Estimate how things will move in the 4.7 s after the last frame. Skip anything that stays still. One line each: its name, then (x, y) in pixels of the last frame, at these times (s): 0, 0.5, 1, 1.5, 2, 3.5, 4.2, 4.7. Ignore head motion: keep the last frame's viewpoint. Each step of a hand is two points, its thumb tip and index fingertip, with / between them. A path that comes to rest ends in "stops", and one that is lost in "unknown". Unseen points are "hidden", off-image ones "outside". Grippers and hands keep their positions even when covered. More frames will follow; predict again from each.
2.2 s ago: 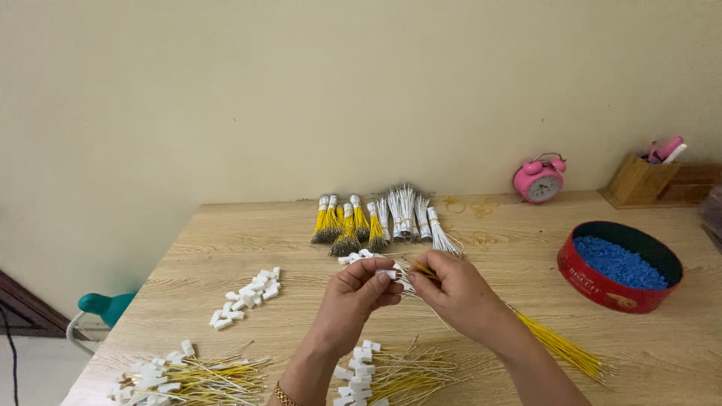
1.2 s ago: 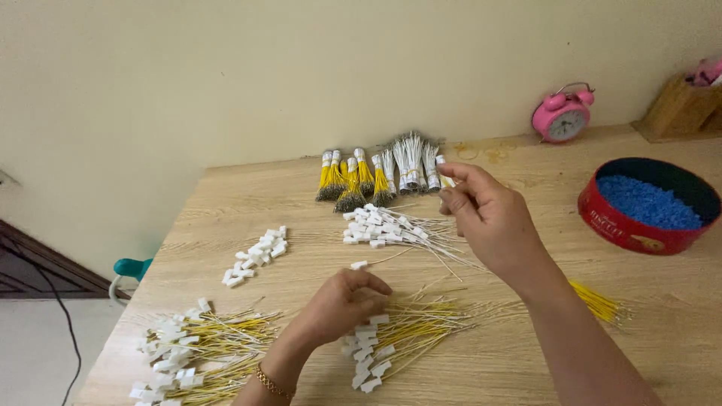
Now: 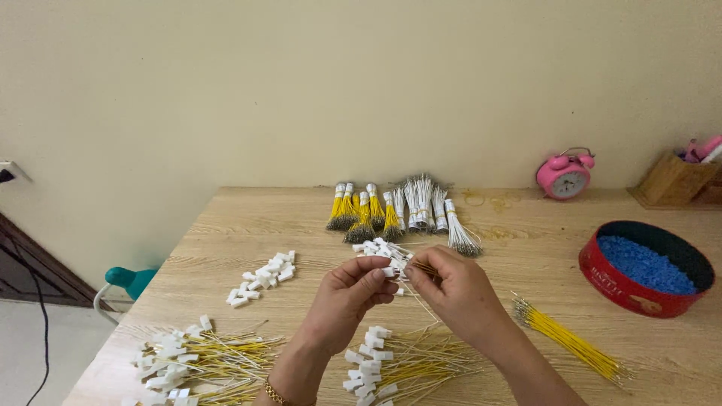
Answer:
white connector with wire: hidden hidden hidden hidden (382, 267) (394, 273) (374, 332) hidden
left hand: (378, 273)/(388, 266) (380, 275)/(389, 269) (381, 284)/(389, 278) (374, 287)/(368, 276) (377, 271)/(381, 265) (382, 269)/(390, 266) (377, 317)/(374, 323) (394, 298)/(390, 290)
right hand: (410, 272)/(416, 270) (405, 280)/(412, 282) (406, 270)/(410, 282) (423, 249)/(428, 249) (407, 270)/(404, 257) (405, 276)/(409, 278) (429, 242)/(433, 229) (411, 273)/(410, 266)

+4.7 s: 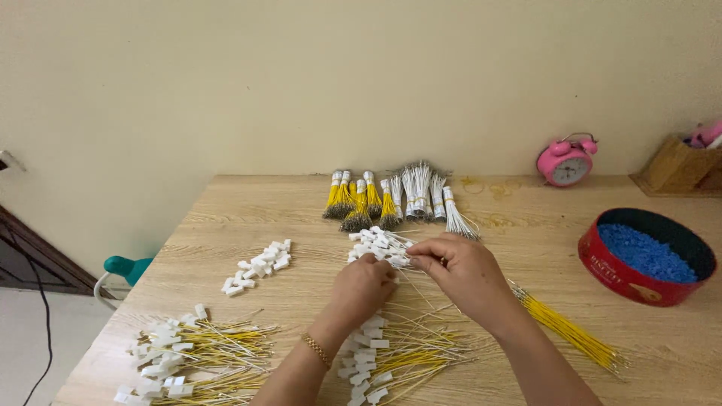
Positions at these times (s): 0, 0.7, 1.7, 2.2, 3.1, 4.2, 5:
bunch of white connectors with yellow and white wires: (393, 356) (393, 356) (393, 356) (393, 356) (393, 356) (385, 367) (213, 353)
white connector with wire: (390, 266) (386, 249) (394, 254) (395, 253) (399, 256) hidden hidden
left hand: (395, 284)/(391, 276) (383, 249)/(389, 240) (384, 252)/(390, 245) (384, 251)/(389, 242) (393, 256)/(398, 250) (395, 376)/(399, 360) (195, 350)/(227, 326)
right hand: (412, 259)/(411, 252) (414, 254)/(416, 253) (415, 259)/(418, 255) (415, 256)/(411, 248) (412, 256)/(418, 258) (452, 314)/(455, 293) (547, 310)/(552, 297)

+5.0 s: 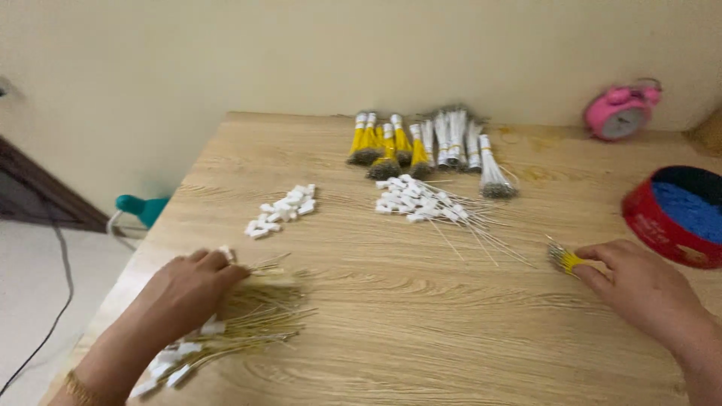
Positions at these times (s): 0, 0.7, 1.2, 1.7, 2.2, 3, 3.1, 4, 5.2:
small bunch of yellow wires: hidden hidden (613, 216) (462, 220) (470, 214) (480, 214) (478, 215) (471, 214) (485, 210)
white connector with wire: hidden hidden hidden hidden (426, 206) (442, 212) (442, 214) (447, 224) (378, 286)
left hand: (218, 288)/(249, 267) (380, 227)/(385, 206) (389, 210)/(385, 198) (367, 228)/(370, 222) (417, 217)/(424, 202) (417, 204)/(437, 210) (419, 205)/(439, 214) (424, 214)/(434, 223) (419, 202)/(424, 195)
right hand: (577, 270)/(582, 257) (586, 268)/(597, 265) (607, 223)/(610, 210) (446, 223)/(450, 225) (451, 221)/(446, 217) (467, 222)/(474, 212) (464, 222)/(471, 212) (458, 222)/(463, 223) (466, 210)/(466, 212)

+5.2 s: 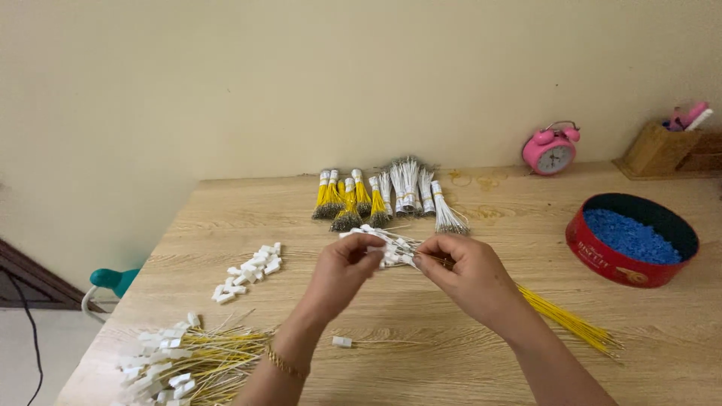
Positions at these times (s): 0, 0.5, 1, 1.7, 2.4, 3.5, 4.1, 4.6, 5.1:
small bunch of yellow wires: (438, 258) (433, 262) (431, 264) (432, 263) (423, 263) (437, 257) (432, 262) stops
white connector with wire: (376, 250) (394, 258) (396, 263) (395, 261) (401, 269) (360, 339) stops
left hand: (380, 254)/(385, 248) (394, 259)/(399, 266) (394, 262)/(398, 266) (385, 255)/(396, 253) (394, 266)/(404, 261) (393, 264)/(388, 257) (388, 263)/(390, 254) (384, 265)/(390, 255) (389, 268)/(395, 259)

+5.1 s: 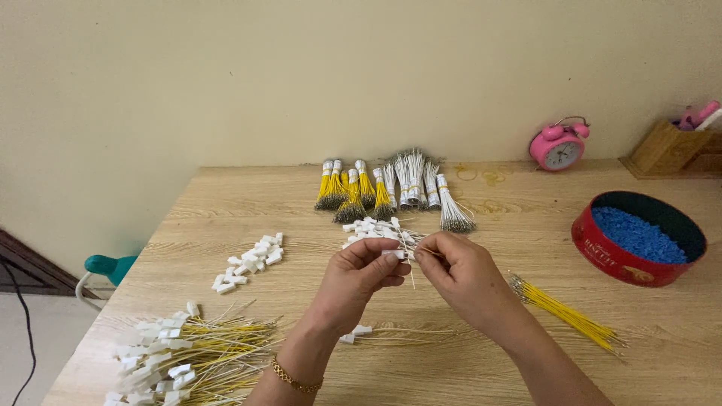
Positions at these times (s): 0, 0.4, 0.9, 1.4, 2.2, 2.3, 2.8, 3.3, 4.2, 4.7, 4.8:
white connector with wire: (394, 255) (396, 256) (372, 290) (348, 323) (348, 323) (348, 323) (348, 323) (348, 323) hidden hidden hidden
white connector with wire: hidden hidden hidden hidden (386, 246) (385, 250) (388, 255) (389, 258) (390, 262) (375, 323) (377, 331)
left hand: (391, 257)/(397, 248) (393, 258)/(400, 248) (381, 306)/(383, 304) (392, 219)/(405, 210) (395, 252)/(394, 241) (393, 257)/(395, 246) (393, 262)/(397, 253) (395, 263)/(398, 254) (395, 270)/(399, 262) (385, 332)/(382, 323) (384, 340)/(386, 325)
right hand: (420, 258)/(424, 257) (417, 259)/(422, 258) (440, 242)/(437, 252) (442, 238)/(444, 234) (419, 247)/(425, 242) (416, 256)/(421, 250) (415, 260)/(419, 253) (414, 265)/(416, 260) (413, 259)/(418, 258) (545, 309)/(555, 290) (544, 302)/(553, 294)

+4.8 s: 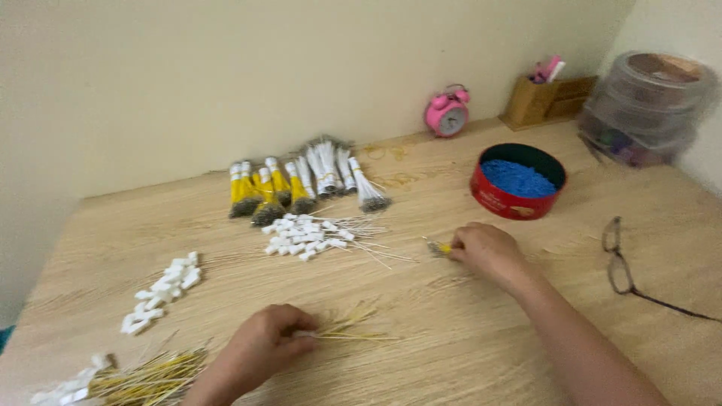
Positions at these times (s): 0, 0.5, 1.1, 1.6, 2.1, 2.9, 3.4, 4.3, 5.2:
bunch of yellow wires with metal tips: (448, 248) (450, 227) (460, 203) (381, 207) (336, 215) (318, 245) (316, 244) (375, 164) (340, 190)
white connector with wire: hidden hidden hidden (333, 231) (319, 239) (291, 257) (289, 256) (331, 331) (351, 333)
left hand: (310, 341)/(311, 325) (328, 246)/(329, 228) (333, 247)/(334, 239) (337, 239)/(339, 214) (291, 230)/(294, 222) (275, 256)/(290, 249) (273, 255)/(290, 249) (282, 322)/(286, 320) (350, 343)/(348, 330)
right hand: (450, 258)/(457, 248) (451, 233)/(457, 228) (455, 211)/(458, 204) (371, 221)/(376, 216) (321, 229)/(324, 227) (306, 256)/(312, 251) (312, 257)/(322, 250) (364, 171)/(370, 180) (340, 199)/(345, 208)

